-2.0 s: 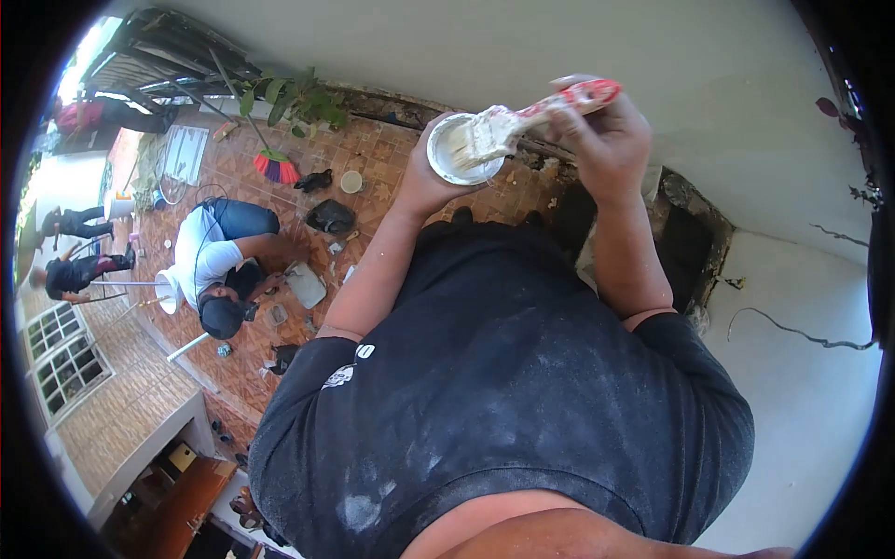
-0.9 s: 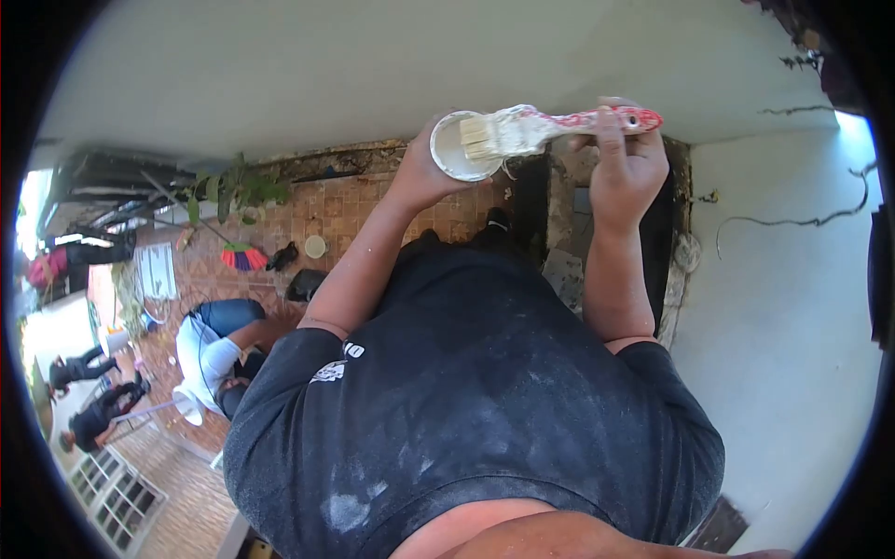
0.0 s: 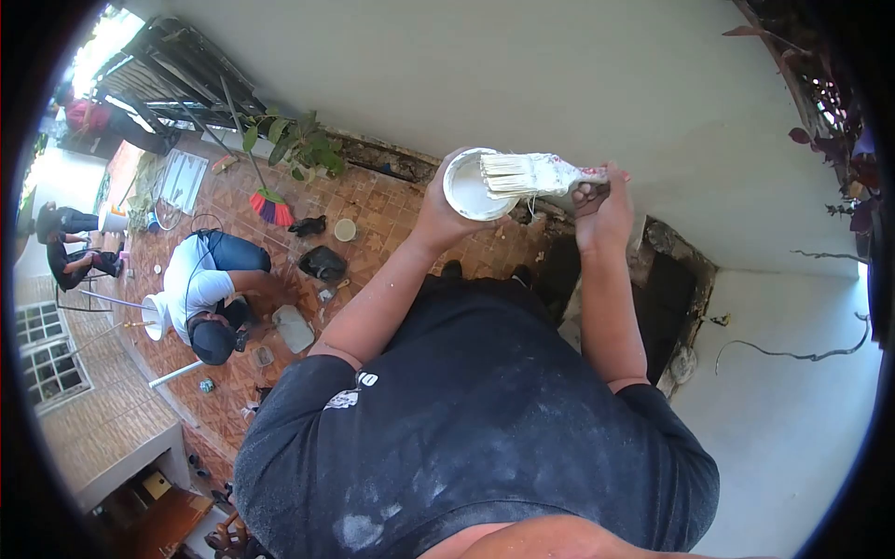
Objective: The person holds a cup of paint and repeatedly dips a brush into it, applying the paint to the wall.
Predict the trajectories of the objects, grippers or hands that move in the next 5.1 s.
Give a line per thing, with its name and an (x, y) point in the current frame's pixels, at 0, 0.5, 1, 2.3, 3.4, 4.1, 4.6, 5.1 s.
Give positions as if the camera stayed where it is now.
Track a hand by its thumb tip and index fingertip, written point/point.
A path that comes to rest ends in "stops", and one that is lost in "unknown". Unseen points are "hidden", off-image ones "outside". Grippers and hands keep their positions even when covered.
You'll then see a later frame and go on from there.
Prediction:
white plastic paint cup: (480, 184) (532, 148) (620, 174) (649, 148) (623, 152) (620, 159) (623, 153) (653, 166)
red-handled paintbrush: (557, 175) (592, 177) (657, 214) (805, 210) (754, 197) (800, 205) (731, 207) (746, 210)
left hand: (509, 219)/(480, 151) (556, 188)/(539, 125) (630, 207)/(619, 151) (662, 170)/(638, 121) (634, 170)/(613, 127) (632, 179)/(610, 135) (635, 175)/(613, 130) (663, 192)/(652, 149)
right hand: (616, 165)/(605, 166) (629, 204)/(621, 201) (655, 244)/(649, 235) (793, 217)/(791, 218) (749, 211)/(746, 211) (793, 219)/(791, 218) (730, 219)/(729, 222) (742, 222)/(739, 221)

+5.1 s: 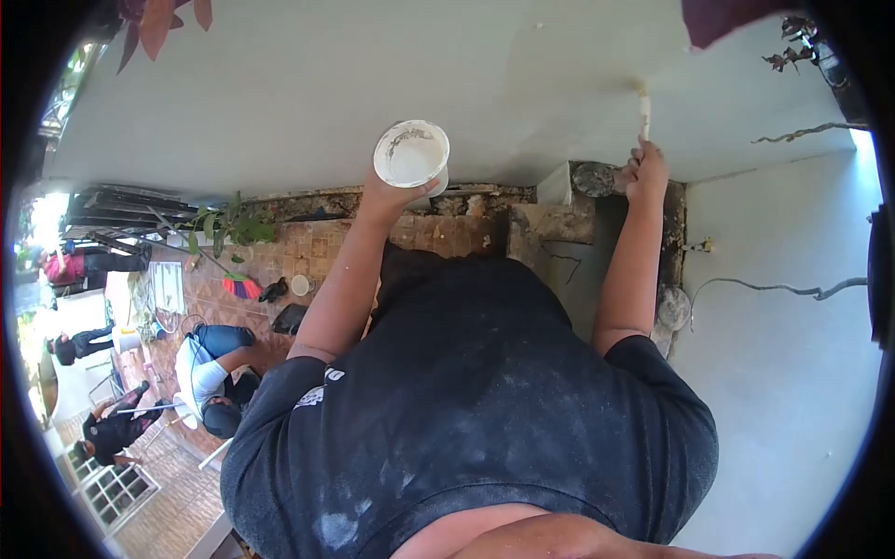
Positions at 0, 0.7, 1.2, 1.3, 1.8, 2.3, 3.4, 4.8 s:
white plastic paint cup: (413, 157) (528, 154) (531, 177) (529, 179) (529, 172) (336, 183) (215, 381) (471, 174)
red-handled paintbrush: (645, 119) (659, 150) (608, 179) (596, 176) (612, 175) (712, 134) (741, 89) (549, 156)
left hand: (436, 183)/(411, 134) (547, 187)/(527, 127) (549, 213)/(538, 149) (546, 214)/(535, 150) (545, 211)/(530, 140) (355, 201)/(320, 167) (228, 353)/(209, 362) (503, 203)/(468, 144)
right hand: (642, 139)/(641, 138) (683, 210)/(674, 198) (635, 179)/(627, 170) (618, 171)/(612, 164) (671, 181)/(654, 173) (735, 180)/(730, 170) (757, 113)/(754, 123) (605, 135)/(593, 144)

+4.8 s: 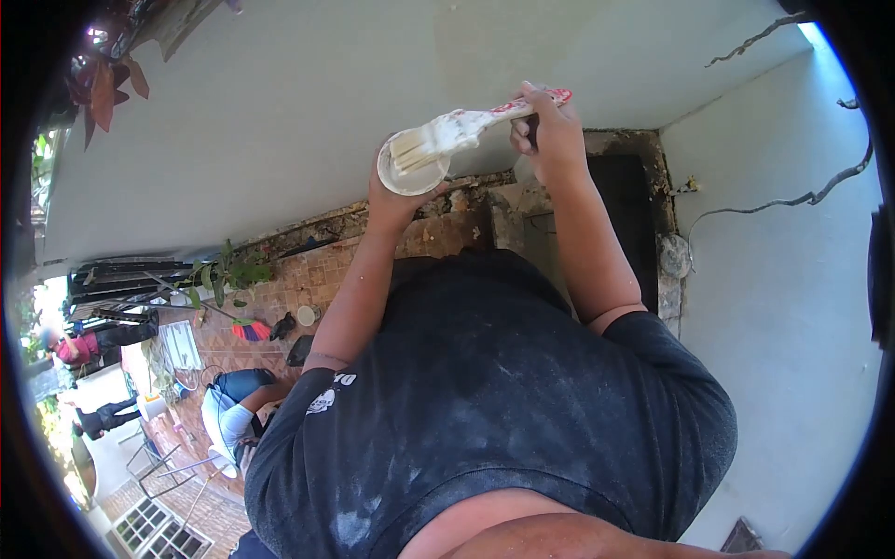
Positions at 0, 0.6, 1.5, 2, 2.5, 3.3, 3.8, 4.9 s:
white plastic paint cup: (413, 164) (401, 166) (239, 274) (253, 249) (255, 246) (254, 245) (254, 251) (223, 294)
red-handled paintbrush: (475, 124) (594, 57) outside (615, 56) (630, 43) (660, 19) (483, 100) (275, 217)
left hand: (449, 183)/(404, 136) (433, 188)/(393, 142) (248, 265)/(227, 266) (263, 240)/(238, 240) (265, 237)/(241, 233) (271, 238)/(241, 230) (275, 247)/(246, 236) (227, 285)/(212, 282)
right hand: (524, 88)/(517, 100) (644, 84)/(633, 89) (704, 22)/(699, 28) (639, 60)/(640, 68) (637, 62)/(632, 67) (674, 30)/(678, 39) (519, 96)/(500, 101) (310, 196)/(278, 212)

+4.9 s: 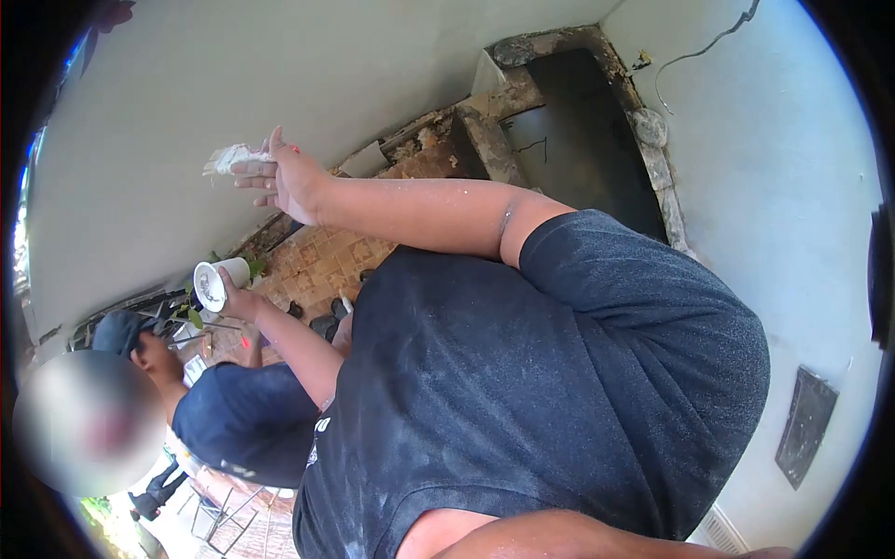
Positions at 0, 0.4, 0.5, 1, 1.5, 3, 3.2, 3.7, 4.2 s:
white plastic paint cup: (220, 281) (219, 279) (225, 272) (219, 271) (219, 273) (260, 230) (257, 233) (242, 232) (224, 238)
red-handled paintbrush: (249, 159) (272, 141) (314, 120) (431, 65) (387, 78) (248, 233) (275, 182) (391, 41) outside
left hand: (220, 269)/(205, 275) (221, 267)/(206, 271) (226, 262)/(210, 265) (224, 261)/(205, 264) (223, 305)/(178, 267) (275, 236)/(235, 222) (274, 233)/(236, 223) (255, 232)/(227, 225) (222, 236)/(210, 230)
right hand: (280, 124)/(251, 157) (317, 112)/(293, 136) (361, 98)/(336, 118) (490, 67)/(460, 76) (449, 67)/(417, 82) (216, 202)/(248, 216) (313, 90)/(295, 139) (459, 55)/(426, 47) outside

